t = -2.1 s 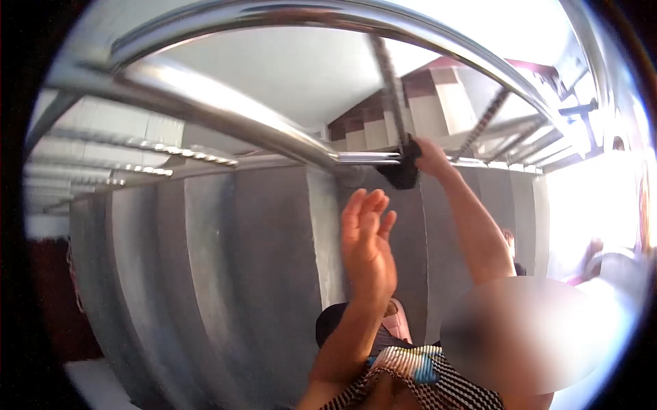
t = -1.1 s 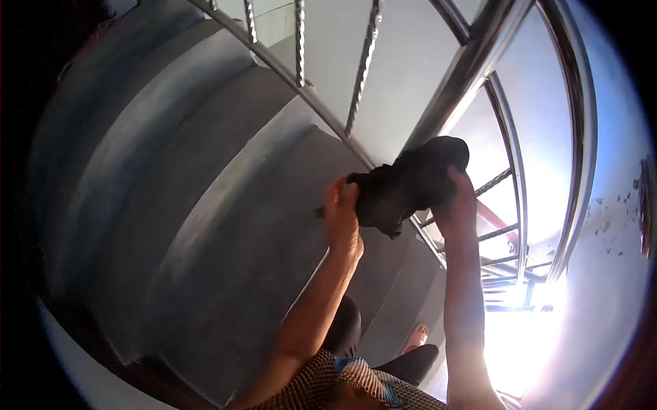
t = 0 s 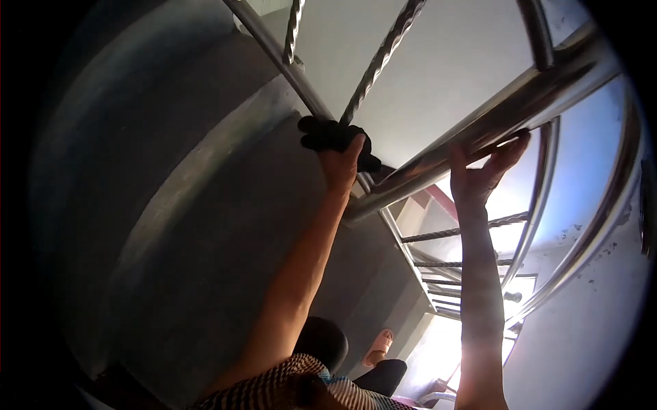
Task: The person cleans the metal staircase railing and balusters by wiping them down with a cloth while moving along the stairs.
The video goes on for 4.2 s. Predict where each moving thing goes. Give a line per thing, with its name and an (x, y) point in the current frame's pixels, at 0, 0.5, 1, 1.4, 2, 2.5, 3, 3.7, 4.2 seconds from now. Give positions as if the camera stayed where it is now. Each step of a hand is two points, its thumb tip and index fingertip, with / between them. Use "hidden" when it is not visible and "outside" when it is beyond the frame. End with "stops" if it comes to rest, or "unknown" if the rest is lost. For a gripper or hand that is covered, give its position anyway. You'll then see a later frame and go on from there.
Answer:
black cleaning cloth: (335, 138) (357, 177) (375, 146) (377, 178) (341, 202) (359, 196) (377, 212) (349, 218) (382, 215)
left hand: (357, 134)/(338, 125) (375, 176)/(364, 170) (369, 155)/(374, 132) (365, 178)/(368, 173) (345, 201)/(349, 190) (371, 203)/(372, 194) (365, 195)/(376, 193) (345, 202)/(352, 205) (377, 192)/(383, 200)
right hand: (448, 143)/(525, 134) (453, 132)/(526, 138) (449, 138)/(525, 133) (447, 139)/(523, 136) (444, 137)/(521, 137) (443, 131)/(522, 140) (445, 145)/(522, 136) (458, 134)/(525, 128) (456, 134)/(523, 133)

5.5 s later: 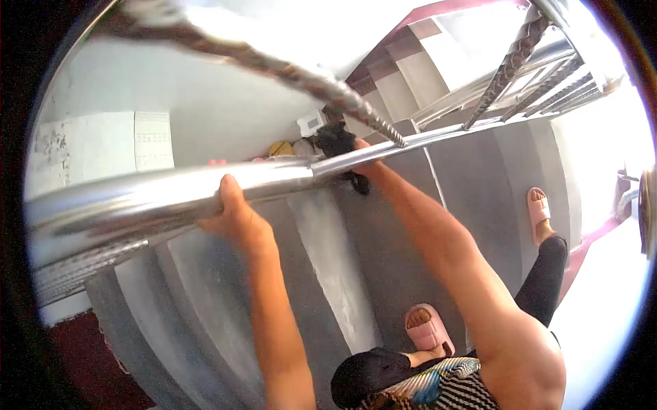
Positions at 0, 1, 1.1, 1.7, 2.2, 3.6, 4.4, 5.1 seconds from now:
black cleaning cloth: (338, 145) (293, 138) (324, 156) (361, 163) hidden (147, 144) (143, 290) (51, 218)
left hand: (227, 174)/(204, 179) (229, 177)/(194, 180) (234, 174)/(195, 181) (242, 172)/(207, 174) (247, 180)/(188, 183) unknown
right hand: (334, 155)/(331, 146) (268, 133)/(283, 142) (267, 147)/(280, 150) (337, 157)/(346, 146) (343, 149)/(351, 138) (146, 167)/(137, 134) outside/(147, 398) unknown

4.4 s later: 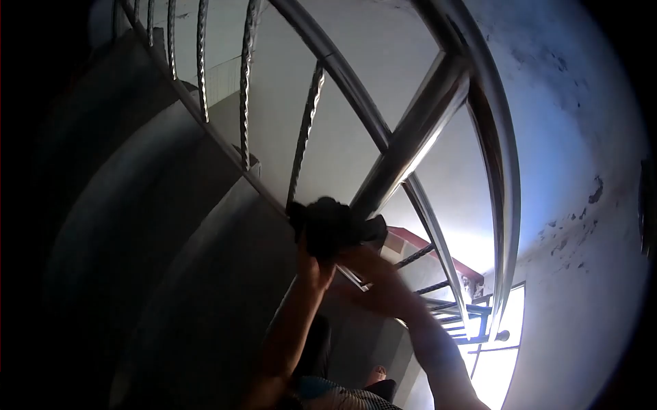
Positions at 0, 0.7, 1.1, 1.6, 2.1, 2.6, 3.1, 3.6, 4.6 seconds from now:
black cleaning cloth: (333, 227) (372, 165) (409, 72) (398, 134) (357, 100) (340, 60) outside outside outside
left hand: (304, 227)/(319, 217) (369, 144)/(385, 144) (388, 76)/(410, 76) (411, 125)/(413, 135) (389, 154)/(403, 106) (320, 72)/(355, 37) outside outside outside
right hand: (340, 289)/(339, 263) (388, 205)/(417, 175) (388, 212)/(416, 186) (389, 210)/(420, 178) (397, 208)/(421, 177) (404, 206)/(422, 181) (405, 198)/(420, 184) (409, 201)/(420, 190) unknown

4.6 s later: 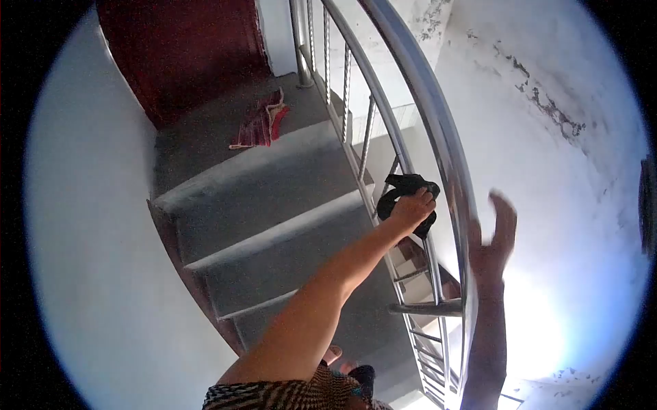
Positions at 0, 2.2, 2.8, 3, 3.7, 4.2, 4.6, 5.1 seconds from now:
black cleaning cloth: (404, 200) (325, 36) (369, 148) (340, 77) (352, 103) (345, 142) (328, 149) (330, 156)
left hand: (423, 211)/(428, 203) (341, 28)/(339, 5) (367, 161)/(372, 142) (339, 73)/(338, 67) (355, 106)/(347, 93) (347, 151)/(344, 142) (331, 106)/(335, 108) (341, 27)/(342, 33)
right hand: (474, 217)/(494, 196) (457, 195)/(478, 199) (455, 188)/(472, 192) (453, 185)/(472, 192) (425, 160)/(449, 168) (330, 154)/(339, 139) (331, 142)/(345, 137) (331, 151)/(340, 148)

